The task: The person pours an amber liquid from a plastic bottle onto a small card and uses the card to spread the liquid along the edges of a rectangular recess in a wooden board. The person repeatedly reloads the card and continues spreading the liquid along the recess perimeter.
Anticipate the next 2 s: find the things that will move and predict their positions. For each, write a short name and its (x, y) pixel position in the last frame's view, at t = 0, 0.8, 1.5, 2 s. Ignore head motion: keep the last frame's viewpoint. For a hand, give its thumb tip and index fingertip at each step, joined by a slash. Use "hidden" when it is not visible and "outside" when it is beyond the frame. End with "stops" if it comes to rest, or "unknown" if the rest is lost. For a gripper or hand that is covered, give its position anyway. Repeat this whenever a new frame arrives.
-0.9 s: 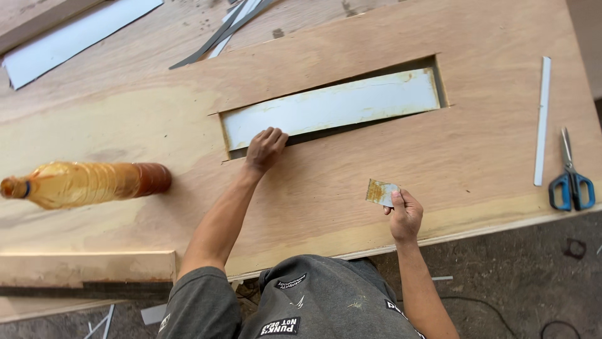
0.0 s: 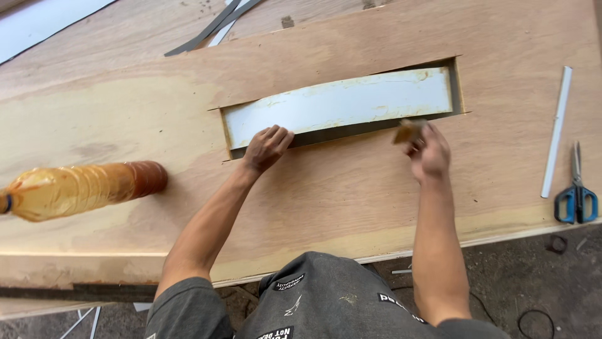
long white laminate panel with glue-stained edges: (339, 104) (369, 102) (331, 210) (323, 220)
small glue-stained card: (409, 131) (438, 102) (433, 222) (394, 199)
left hand: (287, 132)/(287, 139) (316, 137)/(312, 140) (284, 254)/(285, 244) (236, 246)/(210, 239)
right hand: (429, 125)/(421, 129) (453, 99)/(452, 97) (443, 214)/(435, 213) (409, 199)/(413, 190)

